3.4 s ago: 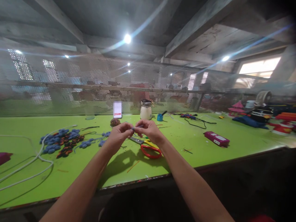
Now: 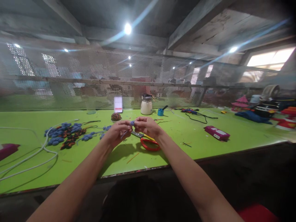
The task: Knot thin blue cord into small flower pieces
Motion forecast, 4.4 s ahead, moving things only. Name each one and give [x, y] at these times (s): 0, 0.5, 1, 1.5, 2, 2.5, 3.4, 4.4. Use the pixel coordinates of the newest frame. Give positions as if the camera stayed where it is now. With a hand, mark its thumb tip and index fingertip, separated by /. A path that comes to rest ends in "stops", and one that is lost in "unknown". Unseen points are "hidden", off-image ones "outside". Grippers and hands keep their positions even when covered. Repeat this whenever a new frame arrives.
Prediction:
small blue cord knot: [132, 123] [134, 122] [132, 122] [129, 120] [131, 119] [132, 117] [135, 123] [134, 129]
left hand: [131, 129]/[132, 125] [131, 128]/[134, 124] [130, 126]/[132, 123] [129, 122]/[129, 121] [128, 123]/[132, 120] [131, 122]/[134, 119] [134, 128]/[137, 131] [136, 132]/[135, 134]

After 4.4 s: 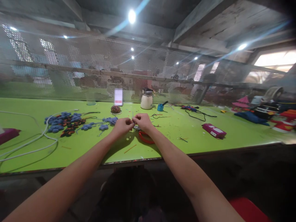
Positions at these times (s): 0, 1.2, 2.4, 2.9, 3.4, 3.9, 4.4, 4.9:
small blue cord knot: [133, 121] [130, 120] [127, 117] [128, 117] [132, 119] [131, 122] [133, 119] [131, 118]

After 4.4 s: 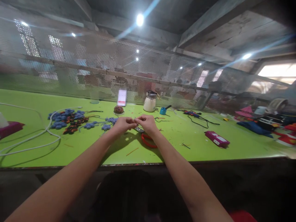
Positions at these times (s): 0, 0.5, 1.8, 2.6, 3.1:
left hand: [138, 126]/[136, 126] [137, 124]/[137, 120] [133, 119]/[135, 119] [135, 124]/[137, 121] [137, 124]/[136, 121]
right hand: [134, 120]/[136, 122] [137, 117]/[138, 120] [139, 115]/[139, 118] [136, 118]/[135, 120] [139, 116]/[139, 118]

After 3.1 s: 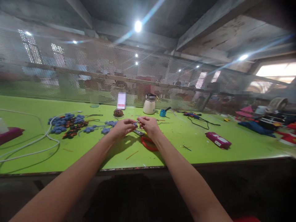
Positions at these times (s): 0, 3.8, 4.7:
small blue cord knot: [136, 125] hidden [127, 125]
right hand: [138, 118]/[139, 120] [107, 204]/[79, 204] [127, 124]/[128, 126]

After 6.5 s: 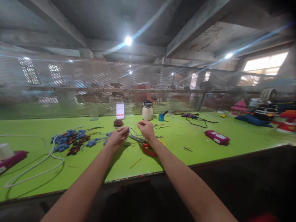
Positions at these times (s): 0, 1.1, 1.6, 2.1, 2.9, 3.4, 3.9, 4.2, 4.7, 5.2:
small blue cord knot: [128, 130] [132, 130] [134, 130] [132, 130] [134, 133] [133, 133] [133, 132] stops
left hand: [129, 129]/[129, 128] [134, 131]/[134, 127] [133, 132]/[134, 131] [133, 133]/[131, 131] [135, 134]/[135, 134] [132, 133]/[132, 133] stops
right hand: [136, 126]/[136, 125] [131, 129]/[134, 130] [134, 129]/[135, 130] [133, 131]/[135, 131] [134, 134]/[134, 134] [134, 132]/[135, 133] [134, 131]/[135, 131] [133, 131]/[135, 131] [134, 130]/[136, 130] [135, 126]/[135, 130]

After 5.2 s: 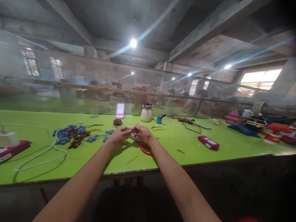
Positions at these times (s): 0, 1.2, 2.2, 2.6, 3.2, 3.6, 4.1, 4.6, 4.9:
small blue cord knot: [132, 130] [133, 129] [133, 133] [133, 138] [132, 142] [129, 142] [125, 145] [122, 149] [130, 143]
blue knotted cord flower: [106, 139] [106, 139] [106, 139] [106, 139] [109, 140] [117, 124] [125, 127] [125, 126] [130, 127]
left hand: [133, 132]/[131, 131] [131, 130]/[131, 130] [109, 119]/[109, 120] unknown
right hand: [135, 126]/[134, 130] [136, 125]/[134, 128] [134, 132]/[132, 129] [131, 137]/[129, 135] [129, 140]/[126, 138] [129, 140]/[125, 138] [126, 144]/[122, 142] [122, 149]/[118, 148] [129, 143]/[126, 142]

